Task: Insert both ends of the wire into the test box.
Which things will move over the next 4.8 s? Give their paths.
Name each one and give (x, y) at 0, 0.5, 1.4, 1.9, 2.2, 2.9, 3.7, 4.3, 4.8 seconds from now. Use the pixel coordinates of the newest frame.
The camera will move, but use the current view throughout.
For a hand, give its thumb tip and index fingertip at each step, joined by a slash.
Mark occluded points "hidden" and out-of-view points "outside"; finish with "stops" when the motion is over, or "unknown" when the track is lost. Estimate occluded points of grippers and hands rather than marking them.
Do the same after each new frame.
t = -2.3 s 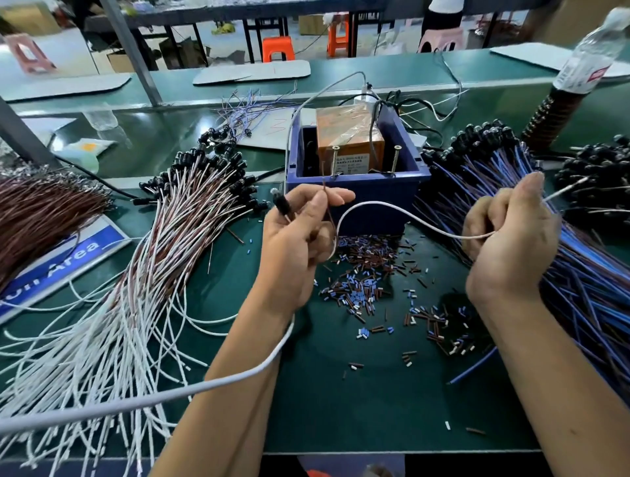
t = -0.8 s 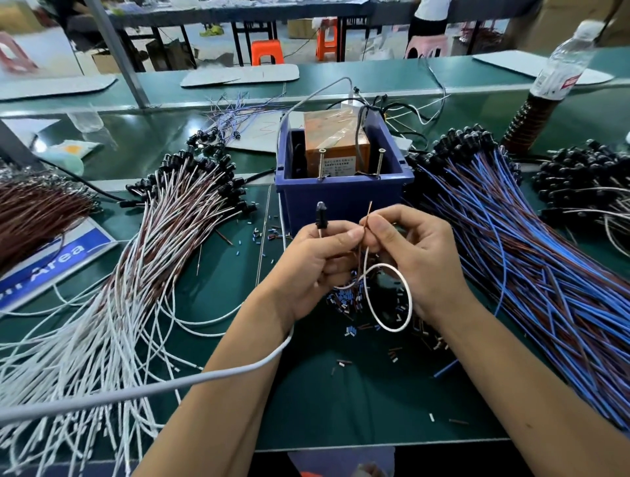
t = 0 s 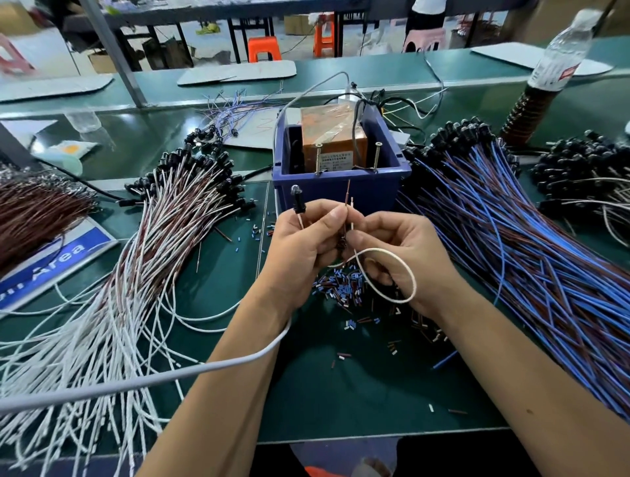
white and brown wire with black lamp socket: (379, 264) (326, 221) (329, 216) (329, 214) (330, 201) (326, 207) (327, 210) (321, 208) (396, 93)
left hand: (341, 213)/(355, 222) (294, 186)/(296, 184) (303, 184)/(305, 180) (301, 188)/(307, 177) (305, 188)/(311, 176) (302, 186)/(309, 175) (302, 185)/(308, 181) (280, 176)/(285, 178) (361, 68)/(376, 55)
right hand: (350, 235)/(351, 239) (403, 185)/(398, 172) (399, 180)/(392, 167) (399, 183)/(389, 170) (419, 152)/(407, 136) (393, 167)/(385, 163) (392, 167)/(385, 171) (411, 168)/(402, 175) (531, 85)/(521, 93)

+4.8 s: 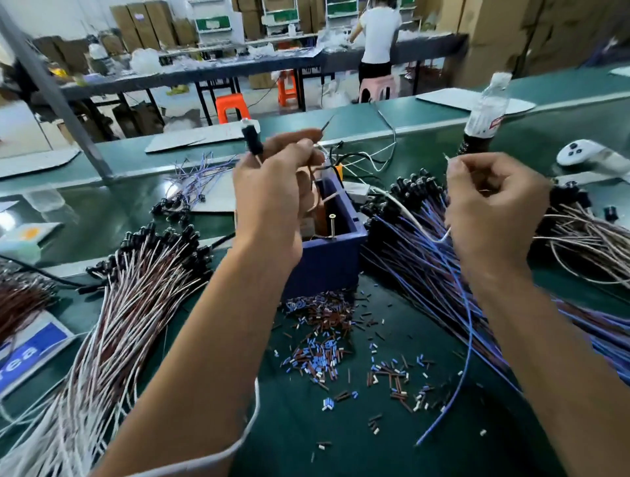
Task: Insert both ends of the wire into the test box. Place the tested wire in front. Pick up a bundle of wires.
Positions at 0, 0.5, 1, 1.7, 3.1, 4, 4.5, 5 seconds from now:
white and brown wire with black lamp socket: (340, 172) (377, 81) (370, 108) (346, 165) hidden hidden hidden hidden
left hand: (304, 155)/(316, 143) (353, 68)/(377, 60) (353, 92)/(359, 99) (327, 108)/(332, 111) (135, 294)/(130, 300) unknown
right hand: (457, 157)/(449, 165) (377, 79)/(385, 71) (377, 114)/(383, 132) (345, 158)/(350, 153) (163, 300)/(162, 307) unknown

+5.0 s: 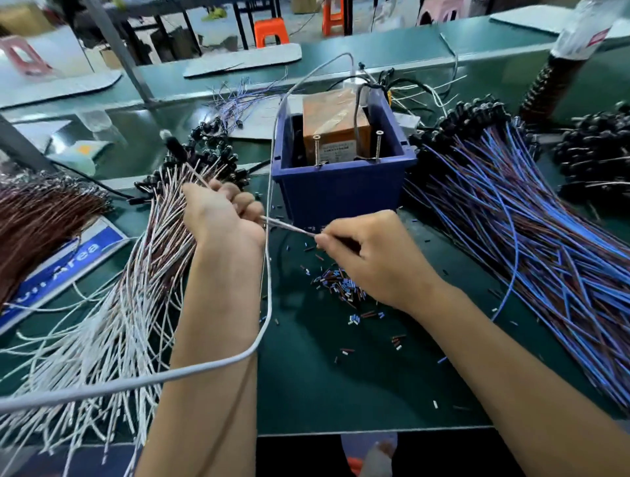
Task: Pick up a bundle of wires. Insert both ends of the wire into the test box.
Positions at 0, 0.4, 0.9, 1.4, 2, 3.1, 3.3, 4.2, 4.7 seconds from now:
white and brown wire with black lamp socket: hidden (271, 234) (328, 227) (343, 240) (341, 241) (315, 230) (307, 291) (309, 302) (326, 288)

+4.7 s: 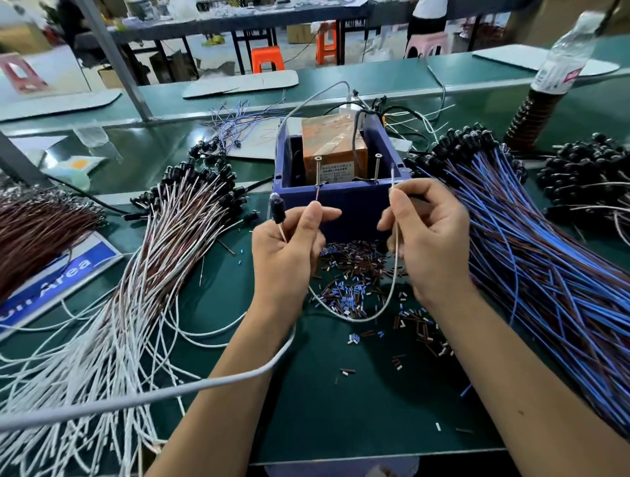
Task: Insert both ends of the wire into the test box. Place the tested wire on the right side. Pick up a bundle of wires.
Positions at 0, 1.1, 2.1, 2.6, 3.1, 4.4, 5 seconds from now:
white and brown wire with black lamp socket: (325, 305) (326, 297) outside outside outside hidden hidden
left hand: (312, 205)/(336, 212) (294, 198)/(298, 199) outside outside outside (291, 146)/(306, 177) (189, 216)/(187, 218)
right hand: (397, 192)/(394, 199) (405, 190)/(391, 188) outside outside outside (311, 226)/(299, 227) (211, 224)/(208, 231)

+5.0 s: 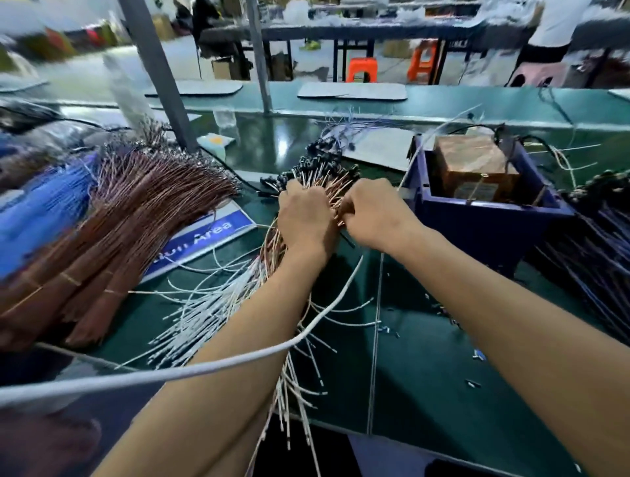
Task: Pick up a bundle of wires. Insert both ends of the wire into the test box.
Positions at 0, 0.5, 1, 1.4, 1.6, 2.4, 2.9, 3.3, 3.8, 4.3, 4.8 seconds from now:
white and brown wire with black lamp socket: hidden (342, 141) (479, 210) (502, 263) (493, 271) (486, 251) (492, 256) (475, 297) (449, 332) (438, 334) (458, 325)
left hand: (323, 204)/(319, 205) (307, 77)/(316, 86) (469, 149)/(475, 162) (483, 263)/(477, 267) (478, 271)/(469, 280) (472, 253)/(475, 258) (473, 260)/(474, 266) (467, 243)/(476, 244) (495, 251)/(507, 263) (500, 273)/(519, 288) (493, 244)/(494, 248)
right hand: (350, 215)/(342, 220) (337, 142)/(323, 178) (536, 209)/(542, 211) (516, 255)/(516, 255) (503, 266)/(503, 269) (556, 230)/(507, 258) (612, 237)/(591, 216) (602, 240)/(573, 249) (491, 275)/(472, 301) (533, 247)/(516, 259) (494, 264)/(490, 257)

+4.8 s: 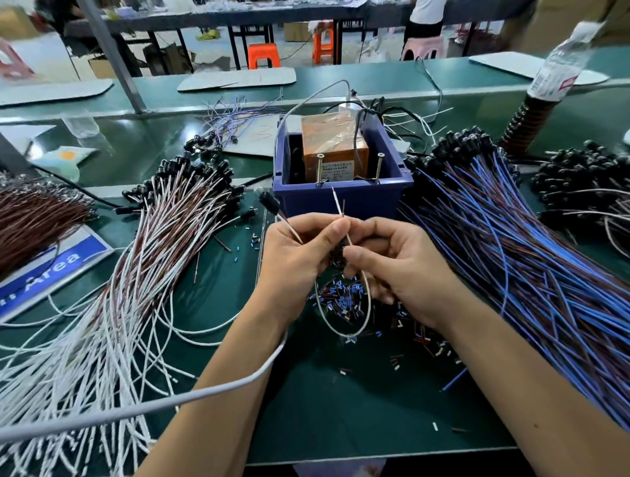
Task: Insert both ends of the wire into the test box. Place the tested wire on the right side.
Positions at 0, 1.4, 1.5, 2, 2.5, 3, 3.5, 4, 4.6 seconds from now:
white and brown wire with black lamp socket: (325, 317) (329, 293) (329, 292) (329, 292) (331, 286) (597, 229) outside outside hidden
left hand: (343, 226)/(352, 228) (308, 199)/(314, 199) (308, 197)/(314, 198) (310, 193)/(319, 196) (324, 191)/(333, 188) outside outside outside (543, 129)/(559, 152)
right hand: (346, 246)/(345, 239) (389, 219)/(388, 188) (389, 220)/(387, 188) (394, 220)/(386, 192) (410, 216)/(402, 190) outside outside outside (580, 214)/(564, 214)

